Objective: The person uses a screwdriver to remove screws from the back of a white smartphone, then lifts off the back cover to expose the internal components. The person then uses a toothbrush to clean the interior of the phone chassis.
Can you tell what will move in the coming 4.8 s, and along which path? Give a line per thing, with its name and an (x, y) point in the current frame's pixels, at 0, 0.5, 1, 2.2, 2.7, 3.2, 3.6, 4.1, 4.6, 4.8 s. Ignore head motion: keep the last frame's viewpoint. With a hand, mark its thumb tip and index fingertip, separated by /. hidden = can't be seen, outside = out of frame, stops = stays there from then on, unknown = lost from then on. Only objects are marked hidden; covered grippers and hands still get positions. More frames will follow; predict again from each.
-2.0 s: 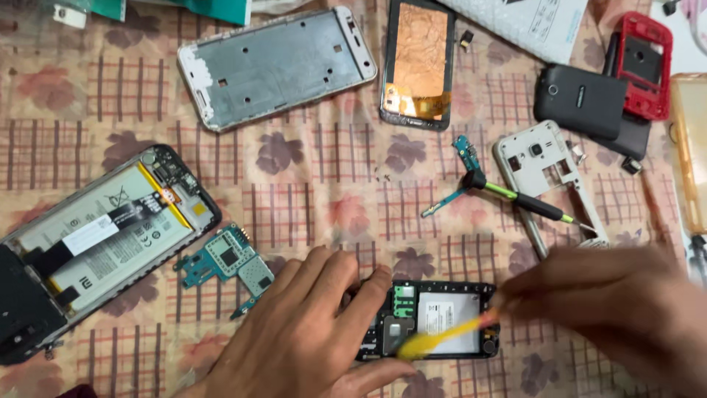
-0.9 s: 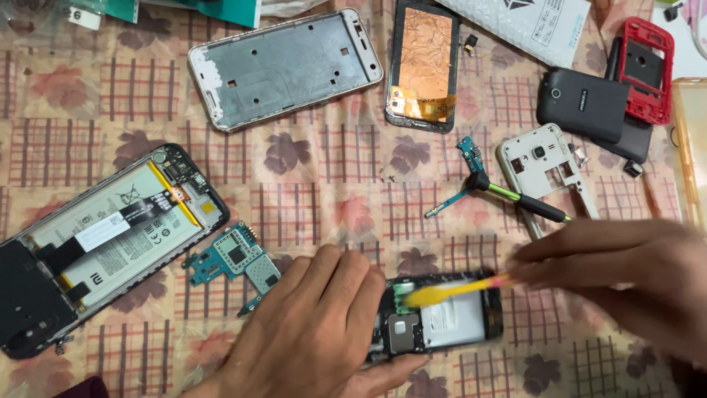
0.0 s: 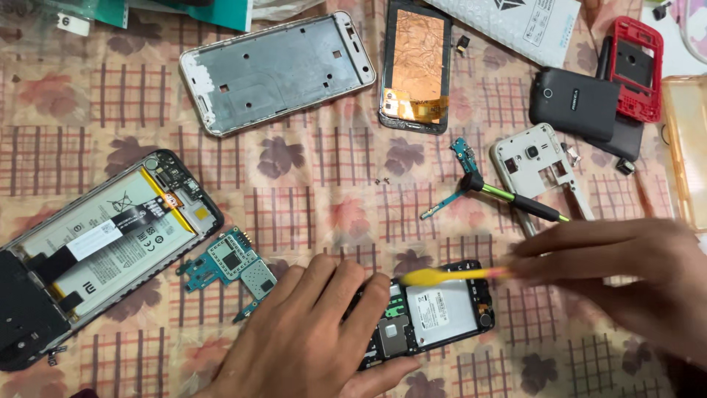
yellow toothbrush: (495, 272) (496, 266) (521, 261) (528, 301) (495, 303) (484, 303) (496, 263) (528, 290) (533, 328) (516, 330)
left hand: (411, 371)/(371, 289) (411, 369)/(364, 288) (412, 371)/(364, 290) (409, 370)/(363, 290) (411, 373)/(360, 293) (415, 383)/(357, 297) stops
right hand: (551, 289)/(513, 271) (546, 275)/(519, 269) (555, 274)/(519, 267) (573, 308)/(531, 300) (548, 301)/(511, 292) (543, 285)/(505, 284) (537, 275)/(488, 262) (582, 303)/(546, 290) (594, 327)/(556, 315) (572, 343)/(537, 329)

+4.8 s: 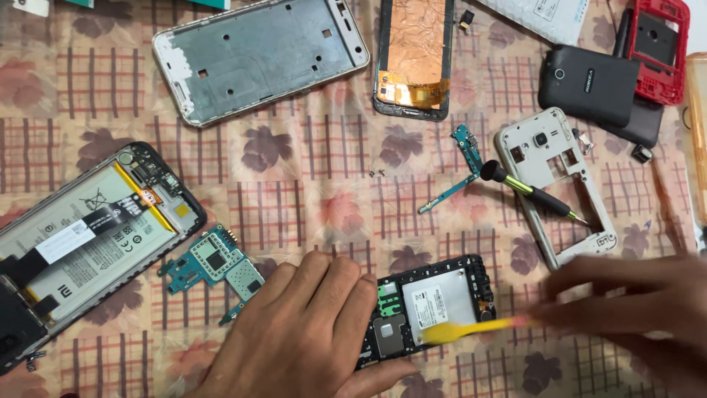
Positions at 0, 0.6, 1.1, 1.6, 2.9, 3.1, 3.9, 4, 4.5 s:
yellow toothbrush: (519, 321) (484, 295) (492, 315) (510, 321) (541, 265) (536, 263) (486, 272) (539, 257) (528, 354)
right hand: (577, 335)/(541, 320) (545, 317)/(515, 306) (539, 333)/(502, 320) (546, 330)/(514, 323) (590, 277)/(558, 262) (585, 276)/(553, 262) (563, 288)/(535, 275) (576, 284)/(547, 269) (542, 359)/(542, 350)

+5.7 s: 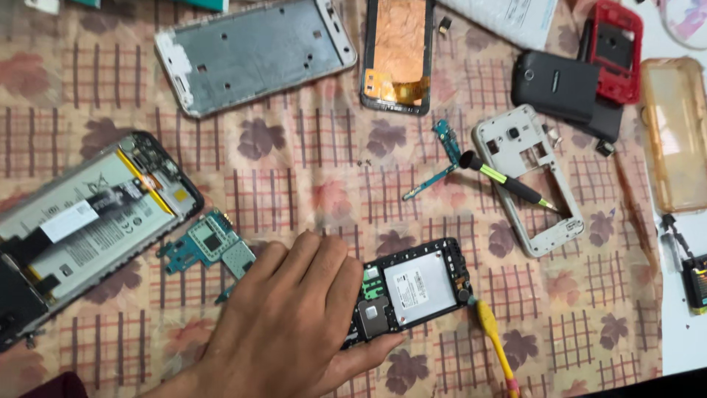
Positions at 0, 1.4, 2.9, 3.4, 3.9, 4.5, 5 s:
yellow toothbrush: (511, 383) (518, 287) (542, 253) (536, 271) (524, 316) (493, 255) (532, 261)
left hand: (389, 343)/(340, 272) (394, 346)/(357, 258) (404, 359)/(355, 268) (404, 357)/(351, 270) (404, 361)/(356, 277) (400, 360)/(352, 276) (401, 369)/(353, 261)
right hand: (507, 363)/(509, 343) (561, 335)/(551, 312) (553, 288)/(528, 286) (561, 304)/(535, 299) (563, 311)/(541, 299) (530, 268)/(506, 265) (550, 288)/(524, 280)

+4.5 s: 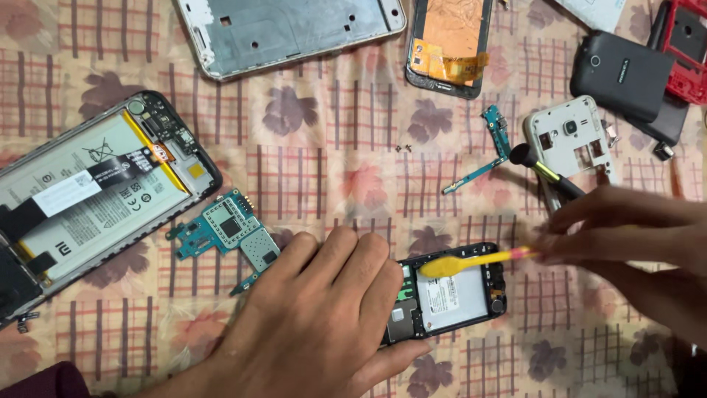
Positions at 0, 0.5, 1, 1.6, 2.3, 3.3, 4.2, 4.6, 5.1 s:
yellow toothbrush: (517, 253) (559, 262) (523, 309) (505, 321) (498, 322) (495, 339) (498, 264) (442, 301) (507, 281)
black phone chassis with white label and green board: (415, 297) (415, 296) (423, 294) (425, 294) (424, 296) (427, 296) (418, 313) (401, 342) (420, 338)
left hand: (419, 358)/(373, 267) (420, 369)/(375, 250) (392, 379)/(413, 248) (398, 365)/(402, 247) (410, 332)/(421, 282) (425, 352)/(431, 314) (402, 343)/(413, 270) (400, 353)/(414, 259) (422, 375)/(443, 282)
right hand: (556, 270)/(530, 265) (575, 292)/(548, 281) (561, 316)/(530, 297) (554, 313)/(515, 302) (544, 333)/(512, 321) (557, 334)/(515, 317) (530, 281)/(476, 284) (525, 269)/(472, 279) (563, 265)/(524, 262)

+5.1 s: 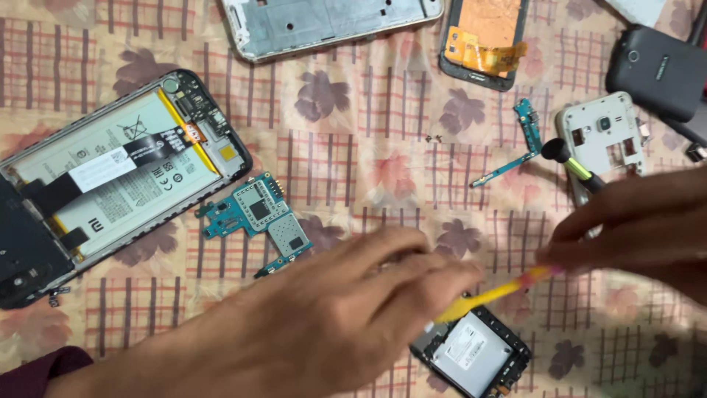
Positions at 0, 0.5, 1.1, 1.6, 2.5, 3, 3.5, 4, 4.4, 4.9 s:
yellow toothbrush: (526, 279) (505, 280) (507, 280) (489, 272) (490, 276) (507, 259) (574, 276) (577, 246) (500, 312) (515, 305)
black phone chassis with white label and green board: (451, 329) (467, 308) (466, 309) (466, 310) (463, 314) (460, 313) (460, 312) (460, 314) (466, 310) (466, 311)
left hand: (451, 366)/(477, 274) (393, 325)/(426, 313) (399, 321)/(424, 310) (403, 313)/(431, 307) (400, 319)/(422, 310) (406, 322)/(427, 312) (401, 327)/(419, 314) (402, 330)/(418, 319) (432, 327)/(432, 271) (428, 333)/(429, 285)
right hand: (584, 265)/(545, 260) (574, 264)/(542, 260) (577, 274)/(544, 267) (559, 263)/(528, 254) (544, 263)/(513, 252) (577, 297)/(538, 281) (619, 282)/(597, 270) (582, 279)/(541, 262) (579, 305)/(536, 288) (582, 325)/(544, 302)

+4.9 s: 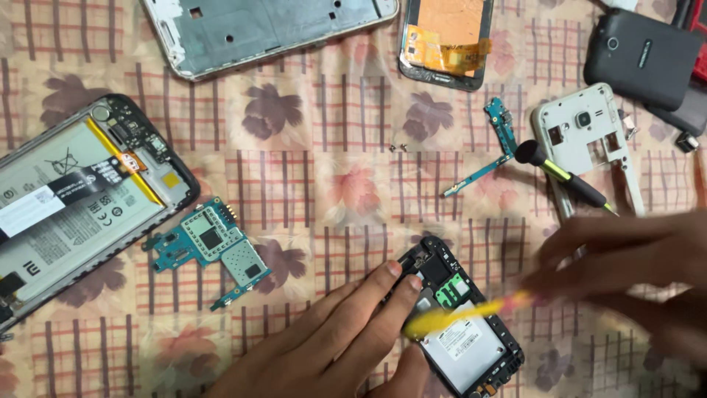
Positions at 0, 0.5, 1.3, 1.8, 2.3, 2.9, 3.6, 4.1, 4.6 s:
yellow toothbrush: (508, 303) (518, 278) (485, 266) (520, 239) (507, 283) (492, 292) (473, 273) (465, 303) (482, 292)
black phone chassis with white label and green board: (449, 321) (449, 318) (449, 315) (449, 315) (430, 336) (428, 320) (435, 312) stops
left hand: (411, 345)/(407, 296) (383, 342)/(402, 341) (386, 345)/(404, 340) (366, 337)/(379, 322) (431, 383)/(432, 266) (418, 392)/(393, 270) (385, 357)/(382, 350) (400, 338)/(395, 333) (396, 333)/(384, 326)
right hand: (578, 320)/(538, 299) (561, 300)/(524, 281) (544, 266)/(518, 270) (590, 263)/(557, 246) (560, 302)/(522, 268) (545, 305)/(505, 282) (530, 290)/(489, 267) (548, 324)/(518, 293) (532, 310)/(502, 296)

